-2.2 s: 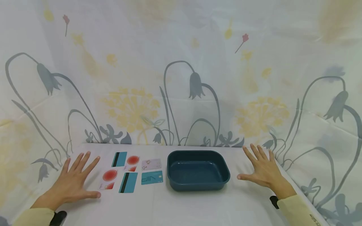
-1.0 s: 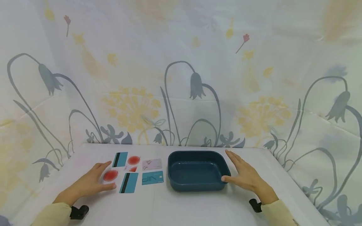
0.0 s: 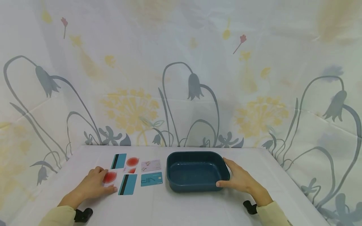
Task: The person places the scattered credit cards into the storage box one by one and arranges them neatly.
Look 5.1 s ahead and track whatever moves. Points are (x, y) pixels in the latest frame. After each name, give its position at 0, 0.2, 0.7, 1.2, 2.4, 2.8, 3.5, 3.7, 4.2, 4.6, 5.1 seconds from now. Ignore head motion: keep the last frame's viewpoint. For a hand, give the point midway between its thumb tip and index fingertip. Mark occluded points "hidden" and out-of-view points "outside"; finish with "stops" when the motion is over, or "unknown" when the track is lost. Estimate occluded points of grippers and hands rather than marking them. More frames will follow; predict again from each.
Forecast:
white card with red circle: (109, 180) (109, 180) (108, 181) (106, 180) (108, 181) (108, 181) (108, 180) (108, 180) (112, 173) (124, 169) (144, 164)

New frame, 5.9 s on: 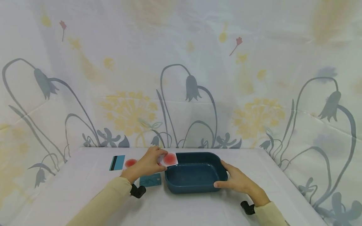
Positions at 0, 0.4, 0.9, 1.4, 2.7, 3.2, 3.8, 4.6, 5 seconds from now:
white card with red circle: (168, 160) (179, 158) (189, 158) (198, 160) (205, 170) (205, 171) (205, 171) (202, 171) (202, 171)
left hand: (169, 161) (179, 159) (190, 160) (198, 162) (203, 173) (203, 174) (203, 174) (201, 162) (193, 165)

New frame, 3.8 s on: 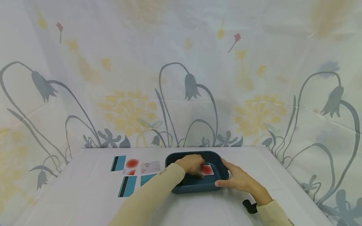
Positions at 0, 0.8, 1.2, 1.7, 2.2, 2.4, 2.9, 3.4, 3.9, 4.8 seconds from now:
left hand: (204, 173) (201, 161) (193, 164) (170, 166) (145, 165) (136, 166) (126, 167) (123, 165) (124, 163) (120, 169)

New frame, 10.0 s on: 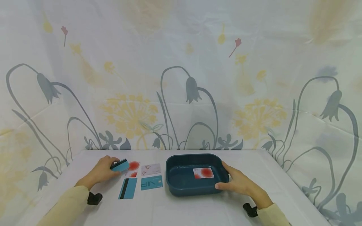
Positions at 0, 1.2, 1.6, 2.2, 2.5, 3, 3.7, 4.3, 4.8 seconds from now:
teal card with black stripe: (120, 166) (152, 161) (161, 160) (174, 162) (178, 163) (184, 168) (187, 172) stops
left hand: (123, 167) (154, 161) (164, 160) (176, 161) (180, 163) (186, 167) (188, 172) (187, 174) (187, 175)

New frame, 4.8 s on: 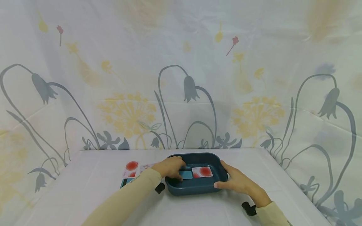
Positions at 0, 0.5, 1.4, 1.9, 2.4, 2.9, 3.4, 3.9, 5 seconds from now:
left hand: (185, 174) (185, 174) (186, 168) (177, 168) (168, 173) (155, 179) (144, 184) (139, 187) (132, 187)

